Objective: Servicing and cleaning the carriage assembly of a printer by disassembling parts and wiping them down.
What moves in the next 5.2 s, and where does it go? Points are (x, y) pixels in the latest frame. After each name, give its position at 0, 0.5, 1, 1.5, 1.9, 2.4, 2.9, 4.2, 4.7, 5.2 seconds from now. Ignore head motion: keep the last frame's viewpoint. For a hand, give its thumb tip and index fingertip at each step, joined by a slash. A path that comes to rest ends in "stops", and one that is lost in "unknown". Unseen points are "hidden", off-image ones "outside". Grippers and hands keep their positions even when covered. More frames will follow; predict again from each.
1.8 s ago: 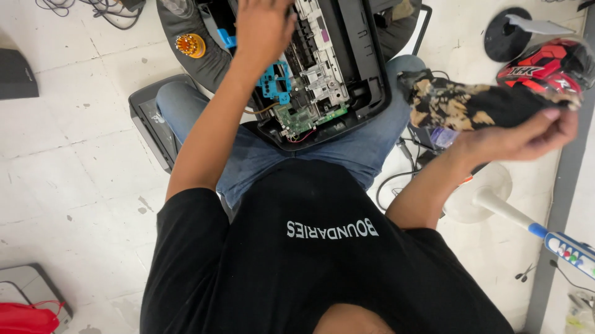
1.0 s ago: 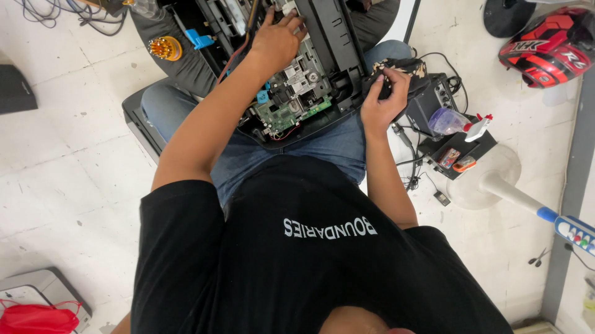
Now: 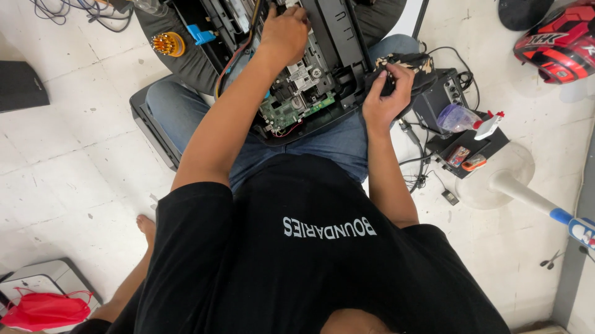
black cloth with beige pattern: (398, 71) (400, 70) (400, 71) (400, 72) (391, 72) (362, 76) (348, 81) (346, 85) (354, 83) (356, 79)
orange screwdriver bit holder: (168, 44) (168, 44) (168, 44) (168, 44) (168, 44) (168, 44) (168, 44) (152, 111) (144, 128) (156, 133)
blue bracket with ink tubes: (267, 94) (267, 94) (267, 94) (267, 94) (256, 88) (236, 79) (219, 86) stops
left hand: (294, 43)/(304, 29) (300, 37)/(306, 23) (292, 30)/(310, 19) (289, 31)/(306, 22) (292, 68)/(299, 49) (203, 116)/(205, 109) (171, 74)/(160, 69) (186, 90)/(125, 93) (176, 111)/(132, 110) (181, 116)/(156, 116)
right hand: (387, 72)/(387, 66) (389, 72)/(387, 66) (387, 71)/(387, 67) (387, 71)/(388, 68) (372, 72)/(376, 68) (289, 96)/(291, 93) (284, 96)/(284, 92) (286, 87)/(288, 86) (295, 81)/(294, 73) (298, 86)/(299, 76)

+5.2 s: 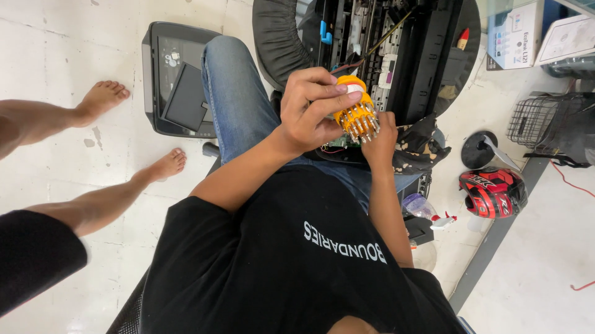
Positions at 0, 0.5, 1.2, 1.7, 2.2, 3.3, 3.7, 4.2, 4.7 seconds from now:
black cloth with beige pattern: (418, 147) (421, 148) (419, 146) (417, 127) hidden (410, 121) (408, 120) stops
orange screwdriver bit holder: (354, 109) (353, 108) (277, 42) (275, 39) (277, 32) (286, 39) hidden hidden hidden
blue bracket with ink tubes: (347, 91) (347, 91) (347, 91) (347, 91) (347, 91) (341, 93) (332, 79) (323, 71) (319, 72)
silver printer carriage: hidden hidden (366, 105) (366, 69) hidden (372, 61) stops
left hand: (364, 105)/(355, 94) (366, 108)/(355, 92) (289, 39)/(276, 34) (286, 34)/(276, 29) (285, 33)/(269, 11) (329, 92)/(317, 76) (307, 45)/(303, 54) (298, 43)/(294, 46) (289, 42)/(282, 48)
right hand: (365, 124)/(374, 118) (364, 128)/(369, 118) (357, 123)/(365, 111) (362, 75)/(371, 64) unknown

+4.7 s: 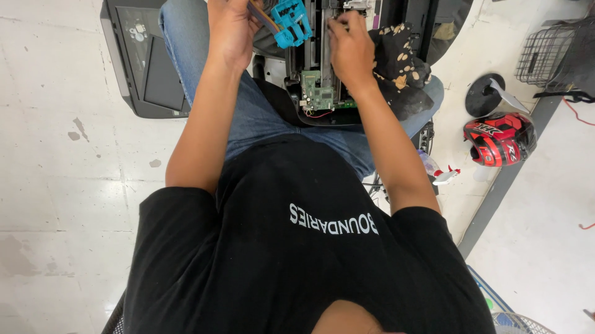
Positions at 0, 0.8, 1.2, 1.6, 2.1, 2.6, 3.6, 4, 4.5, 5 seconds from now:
blue bracket with ink tubes: (291, 22) (289, 23) (289, 26) (292, 27) (291, 28) (298, 30) (308, 28) stops
left hand: outside outside outside outside outside/(258, 5) (266, 5)/(266, 4) outside (259, 4)/outside (262, 8)/(262, 3) (255, 5)/outside
right hand: (331, 30)/(330, 18) (335, 40)/(331, 33) (327, 41)/(334, 30) (332, 78)/(333, 64) (330, 50)/(329, 38) (328, 30)/(332, 20) (332, 50)/(331, 42) (332, 21)/(333, 22) (328, 77)/(332, 65) (332, 61)/(338, 49)

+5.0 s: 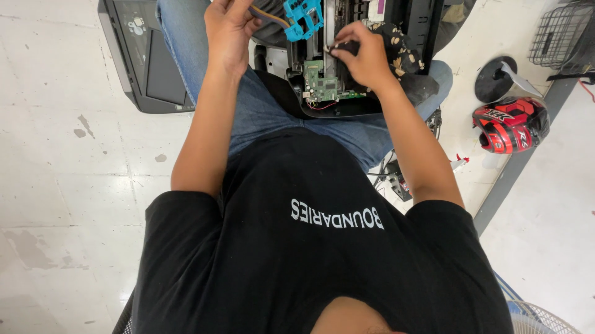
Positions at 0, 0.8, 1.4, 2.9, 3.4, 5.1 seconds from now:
black cloth with beige pattern: (398, 56) (398, 56) (394, 62) (512, 169) (505, 178) (432, 106)
blue bracket with ink tubes: (303, 18) (307, 17) (306, 19) (501, 68) (432, 71) (429, 76)
left hand: outside outside (271, 9)/outside (532, 32)/(523, 22) (414, 96)/(404, 83) (325, 15)/outside
right hand: (334, 50)/(339, 38) (351, 9)/outside (332, 23)/(330, 14) outside (583, 210)/outside (468, 95)/(483, 91)

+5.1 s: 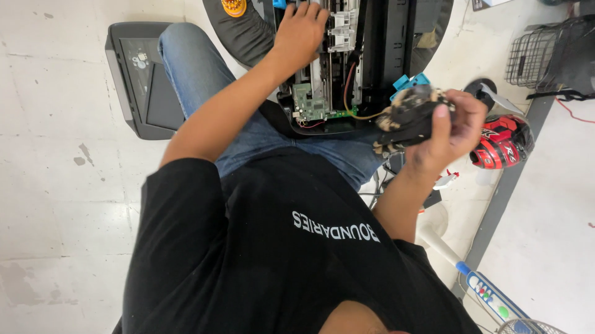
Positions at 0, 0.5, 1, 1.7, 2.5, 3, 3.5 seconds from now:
black cloth with beige pattern: (412, 119) (370, 113) (379, 90) (369, 89) (375, 95) stops
silver printer carriage: (341, 31) (342, 23) (342, 13) stops
right hand: (442, 108)/(455, 104) (388, 85)/(397, 81) (322, 38)/(318, 30) (322, 44)/(309, 37) (326, 62)/(314, 51) (324, 89)/(319, 76) (321, 69)/(319, 58)

